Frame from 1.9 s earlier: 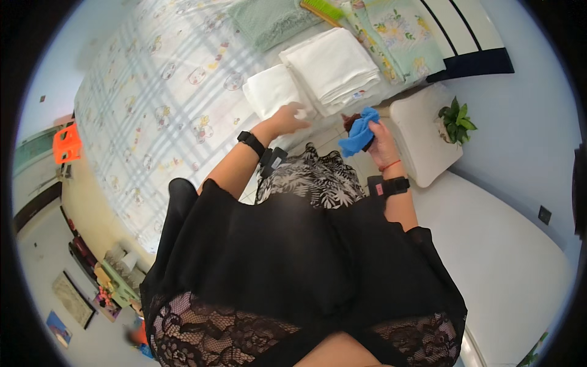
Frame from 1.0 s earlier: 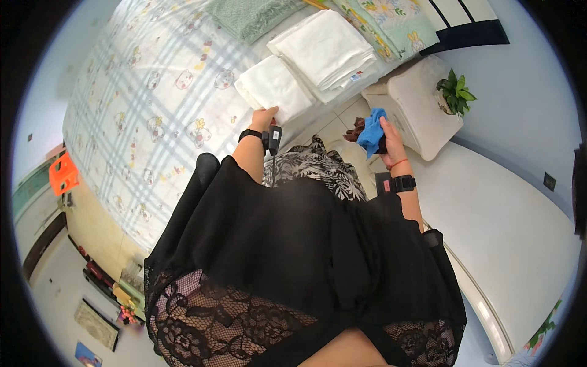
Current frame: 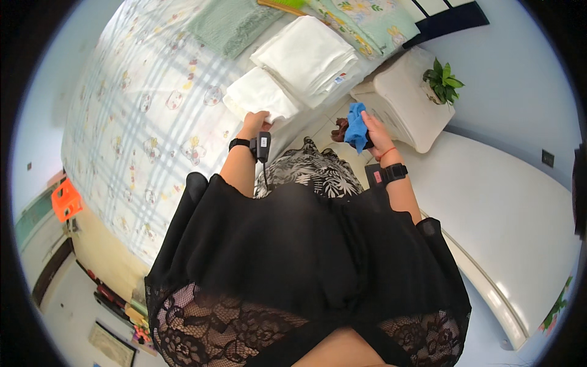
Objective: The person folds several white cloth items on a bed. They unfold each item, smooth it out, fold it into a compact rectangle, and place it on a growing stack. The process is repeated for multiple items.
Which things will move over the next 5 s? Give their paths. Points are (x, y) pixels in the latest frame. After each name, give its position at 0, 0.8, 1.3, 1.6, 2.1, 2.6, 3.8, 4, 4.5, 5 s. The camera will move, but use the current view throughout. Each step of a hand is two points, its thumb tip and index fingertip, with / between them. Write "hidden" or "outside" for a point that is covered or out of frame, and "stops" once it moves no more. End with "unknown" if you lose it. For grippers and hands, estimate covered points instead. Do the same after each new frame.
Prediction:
white cloth: (260, 95) (281, 78) (336, 96) (321, 107) (249, 165) (239, 192) (191, 193) (189, 195) (193, 181) (189, 184)
bunch of blue and brown socks: (353, 128) (405, 104) stops
left hand: (267, 109)/(264, 112) (270, 84)/(276, 83) (298, 99)/(310, 95) (285, 116)/(282, 110) (260, 180)/(252, 155) (230, 196)/(238, 181) (169, 213)/(167, 205) (171, 212)/(166, 206) (216, 202)/(210, 189) (187, 209)/(179, 205)
right hand: (363, 111)/(351, 114) (417, 101)/(414, 101) (342, 107)/(333, 112) (351, 96)/(336, 93) (263, 174)/(252, 162) (271, 177)/(269, 171) (246, 163)/(241, 148) (241, 177)/(245, 160) (254, 197)/(260, 186) (250, 179)/(252, 168)

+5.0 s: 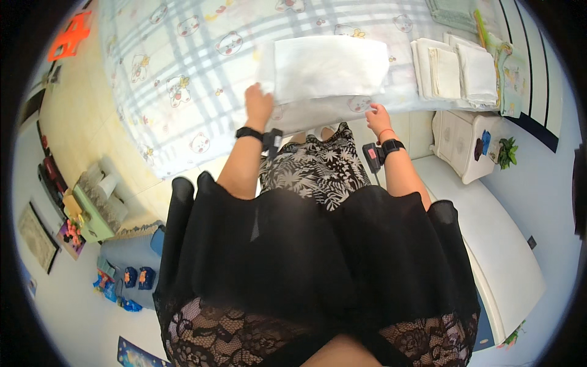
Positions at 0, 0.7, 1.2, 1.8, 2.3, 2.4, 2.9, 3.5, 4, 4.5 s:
white cloth: (324, 68) (303, 72) (295, 102) (299, 99) (301, 98) (303, 97) (303, 79) (297, 81) (297, 84) (296, 78)
left hand: (268, 93)/(258, 83) (232, 113)/(228, 98) (222, 140)/(214, 130) (286, 129)/(282, 132) (252, 116)/(260, 119) (245, 113)/(248, 117) (235, 102)/(231, 95) (247, 129)/(250, 130) (244, 122)/(246, 127) (231, 107)/(234, 108)
right hand: (365, 111)/(369, 103) (373, 82)/(375, 82) (364, 113)/(370, 115) (375, 111)/(379, 103) (385, 84)/(379, 79) (386, 78)/(380, 72) (392, 66)/(389, 61) (370, 111)/(373, 113) (371, 118)/(369, 122) (345, 107)/(338, 112)

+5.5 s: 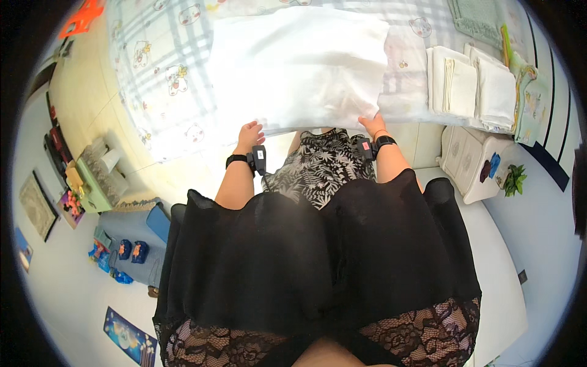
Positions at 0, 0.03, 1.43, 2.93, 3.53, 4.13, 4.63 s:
white cloth: (299, 70) (299, 70) (294, 70) (264, 57) (266, 45) (265, 65) (274, 68)
left hand: (261, 123)/(256, 121) (262, 123)/(257, 121) (207, 101)/(214, 98) (284, 127)/(284, 94) (285, 126)/(287, 119) (266, 154)/(268, 147) (263, 156)/(262, 153)
right hand: (359, 117)/(370, 112) (359, 117)/(369, 114) (393, 116)/(393, 102) (302, 108)/(296, 104) (355, 70)/(338, 77) (333, 79)/(317, 98) (361, 70)/(361, 68)

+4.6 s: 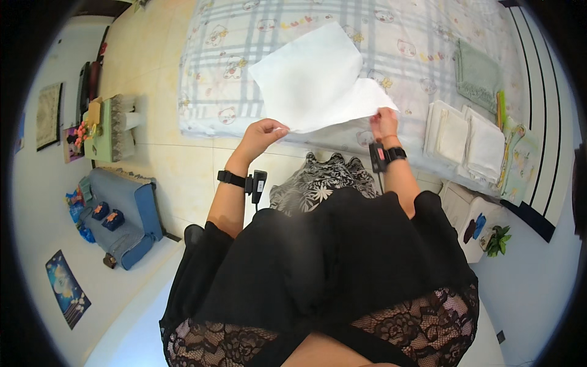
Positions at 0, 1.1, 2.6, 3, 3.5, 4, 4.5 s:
white cloth: (314, 83) (323, 89) (323, 89) (329, 92) (342, 92) (339, 102) (335, 100)
left hand: (285, 133)/(285, 132) (292, 128)/(290, 130) (281, 118)/(275, 115) (266, 88)/(262, 90) (304, 124)/(307, 125) (300, 135)/(304, 134) (289, 133)/(293, 132)
right hand: (375, 111)/(375, 110) (363, 99)/(365, 84) (369, 98)/(373, 83) (366, 149)/(371, 136) (350, 137)/(351, 137) (356, 109)/(354, 113) (370, 91)/(373, 95)

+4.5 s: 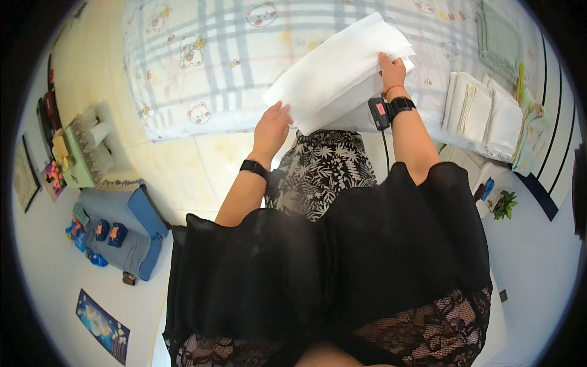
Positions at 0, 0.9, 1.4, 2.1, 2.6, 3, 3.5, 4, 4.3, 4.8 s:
white cloth: (338, 72) (340, 77) (344, 76) (360, 63) (351, 63) (357, 69) (351, 105) (349, 80) (363, 86) (415, 147)
left hand: (285, 124)/(290, 123) (275, 97)/(273, 103) (289, 103)/(288, 102) (344, 57)/(339, 64) (313, 57)/(305, 58) (318, 64)/(312, 66) (315, 90)/(322, 93) (334, 81)/(326, 76) (348, 90)/(346, 80) (410, 132)/(413, 116)
right hand: (379, 55)/(382, 59) (391, 71)/(393, 74) (354, 99)/(357, 100) (362, 89)/(361, 90) (348, 101)/(350, 104) (362, 105)/(361, 103) (368, 132)/(363, 126) (374, 101)/(370, 105) (392, 106)/(382, 104) (433, 178)/(429, 160)

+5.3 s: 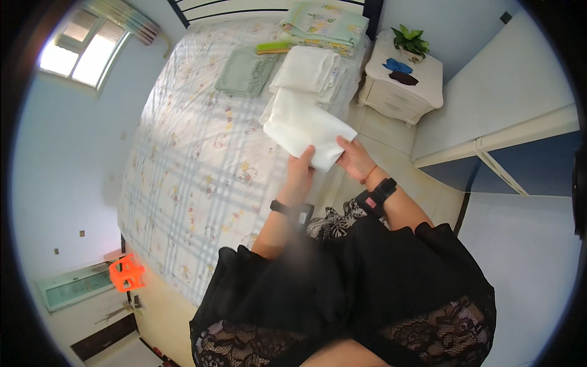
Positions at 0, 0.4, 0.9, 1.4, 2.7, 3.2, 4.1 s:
white cloth: (309, 131) (366, 120) (350, 87) (273, 86) (231, 120) stops
cream cloth: (292, 112) (292, 112) (292, 112) (292, 112) (290, 81) (249, 106) (263, 173)
left hand: (312, 147)/(311, 139) (361, 132)/(355, 120) (344, 100)/(340, 94) (273, 99)/(261, 93) (310, 80)/(302, 86) (271, 109)/(261, 119) (242, 198)/(237, 188)
right hand: (342, 136)/(332, 131) (380, 123)/(370, 124) (359, 94)/(354, 93) (305, 79)/(305, 81) (293, 84)/(290, 88) (265, 107)/(261, 109) (294, 141)/(298, 148)

